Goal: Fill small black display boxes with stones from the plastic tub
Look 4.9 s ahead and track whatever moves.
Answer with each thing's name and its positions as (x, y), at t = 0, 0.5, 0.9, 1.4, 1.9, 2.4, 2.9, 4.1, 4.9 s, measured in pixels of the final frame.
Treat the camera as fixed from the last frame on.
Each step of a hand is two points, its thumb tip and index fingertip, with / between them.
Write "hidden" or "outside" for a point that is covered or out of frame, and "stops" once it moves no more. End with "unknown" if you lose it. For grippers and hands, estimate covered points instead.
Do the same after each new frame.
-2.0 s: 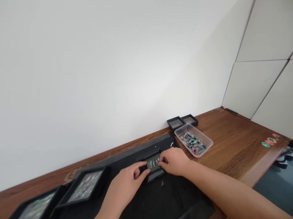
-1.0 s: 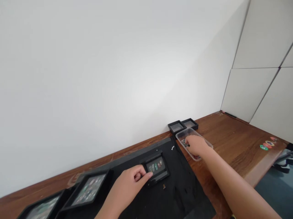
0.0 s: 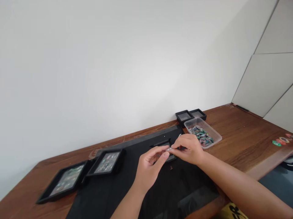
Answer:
gray stone with white dots: (168, 150) (169, 152) (171, 157) (171, 157) (169, 157) (165, 153) (164, 149) (166, 150) (161, 158)
left hand: (169, 152)/(170, 148) (170, 154)/(171, 152) (170, 159)/(171, 155) (172, 162)/(170, 155) (174, 163)/(172, 154) (171, 157)/(170, 152) (168, 150)/(170, 148) (168, 148)/(167, 155) (146, 140)/(144, 139)
right hand: (166, 151)/(173, 151) (166, 153)/(172, 152) (166, 159)/(172, 156) (167, 161)/(171, 156) (166, 154)/(162, 152) (165, 156)/(159, 147) (165, 157)/(159, 143) (163, 159)/(161, 147) (157, 169)/(159, 156)

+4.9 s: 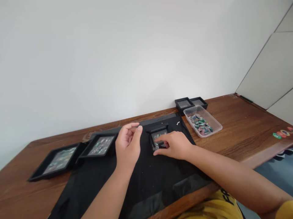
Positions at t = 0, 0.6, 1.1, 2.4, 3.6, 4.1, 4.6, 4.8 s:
left hand: (141, 126)/(139, 125) (148, 129)/(147, 129) (148, 130)/(147, 129) (149, 132)/(150, 136) (158, 142)/(155, 145) (158, 146)/(154, 147) (158, 145)/(155, 143) (158, 145)/(155, 143)
right hand: (152, 155)/(155, 143) (153, 153)/(156, 143) (152, 152)/(155, 142) (159, 149)/(160, 148) (158, 147)/(159, 143) (162, 146)/(162, 143) (160, 147)/(162, 141) (161, 145)/(164, 141)

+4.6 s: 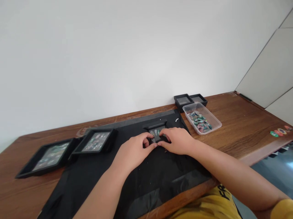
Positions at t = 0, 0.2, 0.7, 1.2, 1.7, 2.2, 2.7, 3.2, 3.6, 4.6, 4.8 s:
green stone with white pattern: hidden hidden hidden hidden hidden (186, 114) (177, 119) (165, 127) (163, 138) (158, 134) (160, 135)
left hand: (156, 142)/(153, 140) (156, 142)/(153, 140) (157, 143)/(153, 140) (156, 143)/(153, 140) (154, 142)/(153, 139) (153, 135)/(146, 139) (155, 141)/(151, 144) (159, 135)/(154, 130) (163, 137)/(163, 134) (156, 135)/(160, 131) (158, 135)/(162, 131)
right hand: (158, 143)/(160, 138) (159, 142)/(162, 138) (194, 112)/(191, 108) (196, 119)/(191, 117) (197, 120)/(190, 115) (182, 114)/(177, 116) (165, 124)/(167, 119) (164, 126)/(166, 121) (159, 137)/(161, 129) (158, 137)/(159, 140) (159, 138)/(160, 142)

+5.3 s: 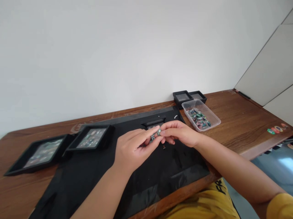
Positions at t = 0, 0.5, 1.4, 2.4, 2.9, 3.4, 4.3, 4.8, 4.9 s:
left hand: (157, 133)/(161, 128) (158, 134)/(161, 129) (156, 133)/(158, 129) (155, 135)/(156, 133) (155, 135)/(155, 135) (155, 137)/(153, 135) (152, 138)/(150, 136) (153, 138)/(155, 137) (152, 138)/(155, 138)
right hand: (159, 134)/(158, 138) (160, 132)/(158, 137) (161, 126)/(156, 127) (171, 109)/(168, 114) (193, 103)/(193, 107) (194, 121)/(192, 120) (191, 119)/(189, 119) (191, 119)/(185, 117) (190, 119)/(185, 119)

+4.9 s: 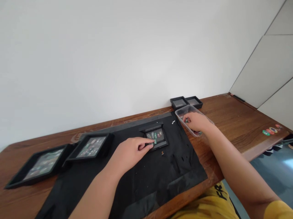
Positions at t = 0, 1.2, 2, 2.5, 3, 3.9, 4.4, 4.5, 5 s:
dark mauve stone: hidden (162, 148) (159, 145) (158, 144) (157, 146) (159, 137) stops
left hand: (151, 144)/(153, 144) (163, 147)/(165, 145) (160, 150)/(162, 143) (159, 139)/(164, 140) (166, 147)/(169, 138) (147, 132)/(148, 125) (160, 143)/(159, 136) (161, 143)/(160, 136) (163, 147)/(163, 140)
right hand: (187, 124)/(183, 124) (164, 150)/(165, 144) (160, 145)/(159, 144) (158, 151)/(159, 150) (158, 145)/(159, 148) (160, 138)/(161, 139) (163, 135)/(160, 133) (164, 137)/(159, 134) (159, 142)/(155, 145)

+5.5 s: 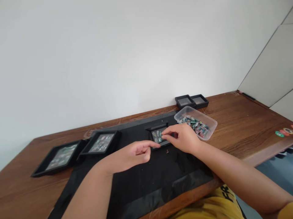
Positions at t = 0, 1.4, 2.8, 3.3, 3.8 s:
dark mauve stone: (162, 135) (162, 141) stops
left hand: (152, 156)/(160, 149) (159, 142)/(159, 143) (151, 139)/(153, 140) (155, 139)/(153, 139) (154, 138)/(144, 146)
right hand: (162, 137)/(161, 137) (164, 142)/(163, 143) (164, 143)/(163, 145) (169, 132)/(167, 134) (186, 126)/(186, 126)

